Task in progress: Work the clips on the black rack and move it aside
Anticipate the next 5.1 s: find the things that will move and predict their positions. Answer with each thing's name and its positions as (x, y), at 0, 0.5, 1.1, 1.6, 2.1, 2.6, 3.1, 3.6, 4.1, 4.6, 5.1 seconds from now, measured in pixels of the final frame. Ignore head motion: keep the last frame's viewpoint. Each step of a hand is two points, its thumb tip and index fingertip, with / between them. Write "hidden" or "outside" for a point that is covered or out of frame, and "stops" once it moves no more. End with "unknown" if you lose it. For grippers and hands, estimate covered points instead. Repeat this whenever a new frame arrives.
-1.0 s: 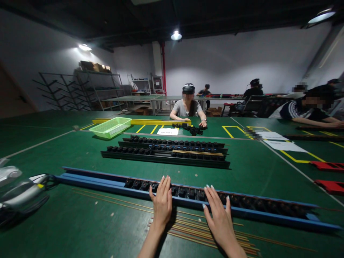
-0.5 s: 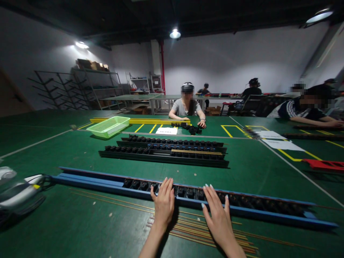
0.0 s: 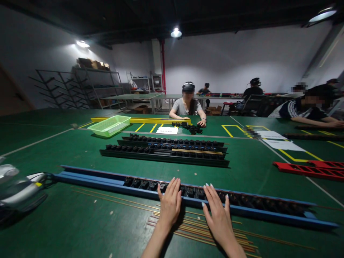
left hand: (178, 192)/(182, 180) (184, 196)/(187, 182) (188, 197)/(192, 184) (193, 199)/(196, 185) (196, 199)/(200, 185) (201, 202)/(206, 188) (202, 203)/(207, 189) (202, 202)/(207, 188) (203, 202)/(207, 188) (203, 202)/(207, 188) (200, 203)/(206, 190)

